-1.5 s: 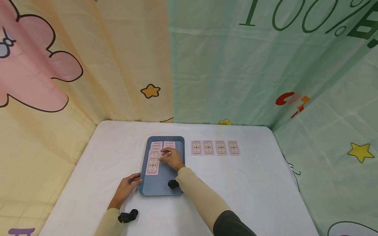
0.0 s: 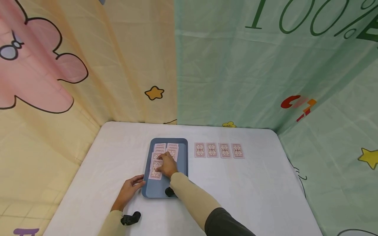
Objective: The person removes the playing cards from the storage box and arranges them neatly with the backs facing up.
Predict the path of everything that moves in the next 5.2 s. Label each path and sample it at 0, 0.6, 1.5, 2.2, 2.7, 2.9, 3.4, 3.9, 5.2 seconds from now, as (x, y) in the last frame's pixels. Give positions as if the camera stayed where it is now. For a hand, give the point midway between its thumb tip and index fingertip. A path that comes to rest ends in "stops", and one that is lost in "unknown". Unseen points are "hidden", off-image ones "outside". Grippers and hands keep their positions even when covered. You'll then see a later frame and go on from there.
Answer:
red-backed playing card: (156, 171) (160, 169) (191, 159) (234, 151) (251, 152) stops
right hand: (154, 165) (158, 160) (188, 151) (235, 142) (251, 144) (253, 144) (252, 145) (253, 145) (184, 149)

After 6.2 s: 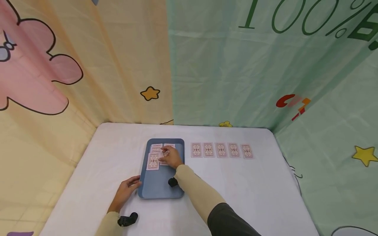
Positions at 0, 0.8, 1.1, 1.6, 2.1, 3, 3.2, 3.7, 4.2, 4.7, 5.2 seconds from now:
red-backed playing card: (153, 161) (152, 162) (152, 162) (153, 162) (152, 163) (153, 163) (156, 163) (175, 160) (198, 164) (199, 168) (198, 169)
right hand: (158, 155) (152, 157) (151, 159) (152, 160) (152, 160) (152, 156) (156, 154) (175, 151) (198, 157) (199, 162) (199, 163)

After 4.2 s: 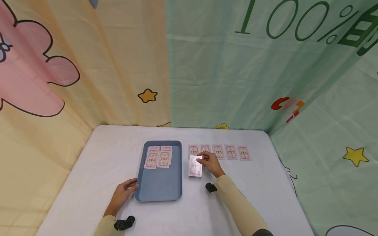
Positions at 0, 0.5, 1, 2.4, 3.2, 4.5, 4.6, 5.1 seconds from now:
right hand: (195, 159) (196, 164) (196, 165) (183, 152) (156, 154) (151, 160) stops

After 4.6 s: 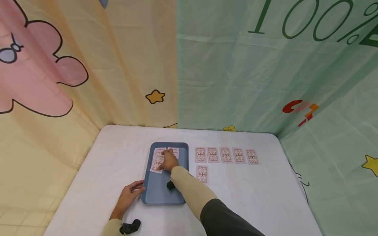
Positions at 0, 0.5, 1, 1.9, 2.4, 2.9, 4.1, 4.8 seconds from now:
red-backed playing card: (157, 164) (157, 163) (158, 163) (189, 164) (209, 170) (217, 172) stops
right hand: (157, 162) (156, 160) (157, 155) (188, 156) (208, 162) (217, 165) stops

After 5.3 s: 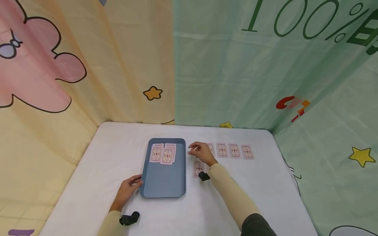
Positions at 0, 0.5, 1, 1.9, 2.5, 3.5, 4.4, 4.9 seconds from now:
red-backed playing card: (156, 154) (156, 154) (156, 154) (156, 155) (155, 154) (161, 151) (194, 156) (214, 160)
right hand: (187, 151) (165, 149) (157, 149) (155, 153) (153, 151) (160, 145) (193, 148) (214, 152)

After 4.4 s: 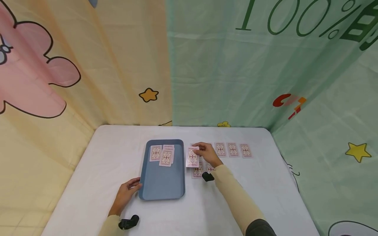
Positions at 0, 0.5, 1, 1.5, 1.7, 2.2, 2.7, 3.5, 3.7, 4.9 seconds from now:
red-backed playing card: (193, 157) (212, 160) (224, 166) (226, 169) stops
right hand: (191, 149) (212, 152) (225, 158) (226, 161) (225, 162) (225, 163) (225, 161) (194, 150) (182, 148) (155, 151)

